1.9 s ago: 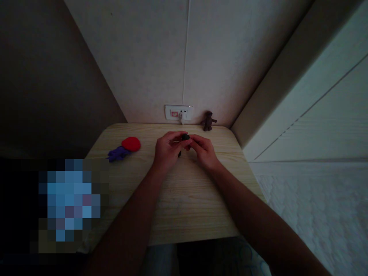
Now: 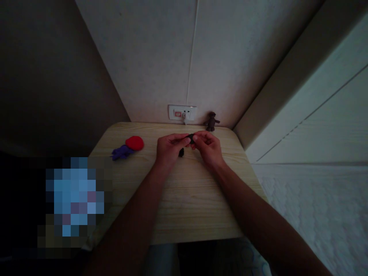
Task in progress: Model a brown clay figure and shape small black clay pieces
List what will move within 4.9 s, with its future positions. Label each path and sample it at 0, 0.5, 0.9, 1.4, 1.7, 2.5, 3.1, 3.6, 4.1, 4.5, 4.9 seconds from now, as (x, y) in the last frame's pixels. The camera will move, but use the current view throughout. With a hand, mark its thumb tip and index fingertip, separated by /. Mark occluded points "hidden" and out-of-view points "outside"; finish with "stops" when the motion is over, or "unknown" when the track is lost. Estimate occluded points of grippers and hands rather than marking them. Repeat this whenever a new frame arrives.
left hand: (193, 139)/(188, 134) (191, 138)/(188, 135) (192, 138)/(190, 135) (191, 138)/(187, 134) (187, 136)/(184, 131) (165, 121)/(180, 126) (173, 121)/(192, 113) (191, 131)/(211, 119) (189, 121)/(208, 113) (184, 136)/(205, 124) (196, 137)/(211, 130)
right hand: (192, 137)/(193, 135) (187, 143)/(188, 139) (189, 142)/(191, 139) (183, 148)/(186, 133) (185, 143)/(186, 139) (172, 147)/(166, 140) (176, 162)/(182, 121) (205, 124)/(196, 112) (206, 135)/(200, 114) (213, 119)/(203, 111) (213, 133)/(203, 119)

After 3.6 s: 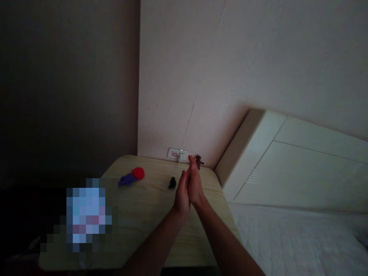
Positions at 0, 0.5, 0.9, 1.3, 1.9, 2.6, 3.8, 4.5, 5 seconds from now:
small black clay piece: hidden hidden hidden hidden (192, 178) (183, 174) hidden hidden hidden
left hand: (185, 168)/(196, 163) (185, 163)/(195, 159) (180, 171)/(193, 165) (187, 172)/(196, 169) (198, 181)/(196, 176) (190, 176)/(187, 175) (184, 157)/(188, 154) (191, 131)/(202, 127) (210, 145)/(212, 133)
right hand: (193, 165)/(188, 156) (193, 171)/(190, 159) (197, 162)/(192, 156) (197, 171)/(192, 161) (207, 164)/(198, 163) (192, 175)/(187, 170) (190, 176)/(190, 158) (204, 136)/(197, 124) (218, 136)/(208, 123)

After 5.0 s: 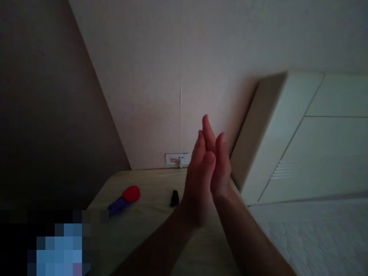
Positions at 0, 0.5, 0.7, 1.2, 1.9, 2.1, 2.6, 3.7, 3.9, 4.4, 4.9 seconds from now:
left hand: (208, 149)/(210, 127) (163, 127)/(179, 119) (174, 131)/(184, 120) (213, 153)/(219, 129) (164, 129)/(178, 120) (212, 150)/(218, 134) (189, 138)/(197, 126) (196, 142)/(202, 134) (164, 132)/(177, 128) (192, 137)/(206, 132) (178, 134)/(192, 131)
right hand: (220, 132)/(201, 114) (180, 170)/(177, 122) (183, 165)/(179, 124) (229, 139)/(206, 117) (182, 165)/(176, 131) (226, 132)/(206, 120) (204, 143)/(187, 125) (209, 135)/(189, 128) (178, 159)/(172, 136) (201, 143)/(192, 130) (193, 153)/(183, 132)

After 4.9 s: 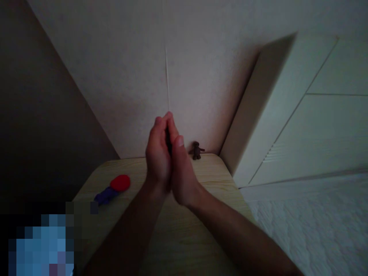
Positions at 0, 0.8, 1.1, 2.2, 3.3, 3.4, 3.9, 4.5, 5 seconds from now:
small black clay piece: (168, 140) (190, 149) (196, 151) (183, 184) (183, 184) (183, 184) (181, 183) (181, 184) (184, 184)
left hand: (161, 114)/(179, 112) (190, 126)/(206, 117) (200, 155)/(203, 146) (187, 189)/(188, 183) (186, 185)/(189, 186) (187, 186)/(190, 185) (187, 186)/(188, 181) (188, 188)/(187, 181) (189, 189)/(186, 180)

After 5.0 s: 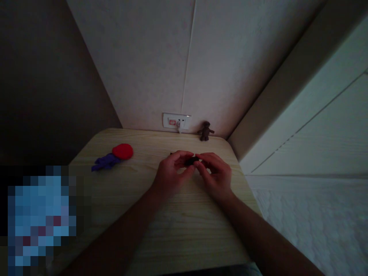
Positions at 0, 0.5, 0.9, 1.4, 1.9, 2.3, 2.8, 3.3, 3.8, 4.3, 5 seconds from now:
left hand: (197, 166)/(195, 157) (196, 161)/(194, 155) (195, 161)/(192, 156) (195, 161)/(190, 157) (198, 164)/(191, 158) (197, 164)/(191, 156) (194, 157)/(191, 153) (195, 159)/(192, 153) (194, 158)/(193, 149) (197, 162)/(196, 156) (196, 161)/(196, 157)
right hand: (195, 163)/(194, 157) (197, 163)/(194, 155) (197, 164)/(191, 159) (196, 165)/(192, 155) (198, 161)/(193, 157) (196, 161)/(193, 155) (200, 160)/(197, 150) (195, 162)/(194, 157) (191, 167)/(195, 157) (196, 165)/(193, 156) (196, 167)/(191, 159)

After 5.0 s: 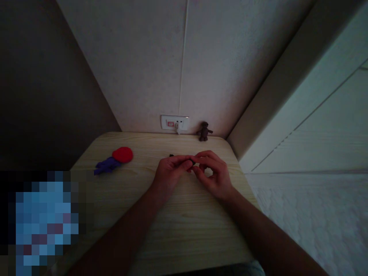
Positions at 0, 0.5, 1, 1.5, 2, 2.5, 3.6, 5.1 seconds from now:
left hand: (194, 162)/(194, 157) (195, 160)/(198, 157) (194, 159)/(196, 167) (194, 159)/(195, 168) (193, 159)/(195, 170) (193, 159)/(196, 165) (194, 161)/(191, 157) (195, 162)/(196, 162)
right hand: (195, 168)/(190, 160) (195, 165)/(192, 157) (194, 166)/(191, 162) (194, 166)/(191, 161) (193, 168)/(190, 160) (192, 166)/(194, 161) (191, 169)/(195, 153) (190, 174)/(190, 156)

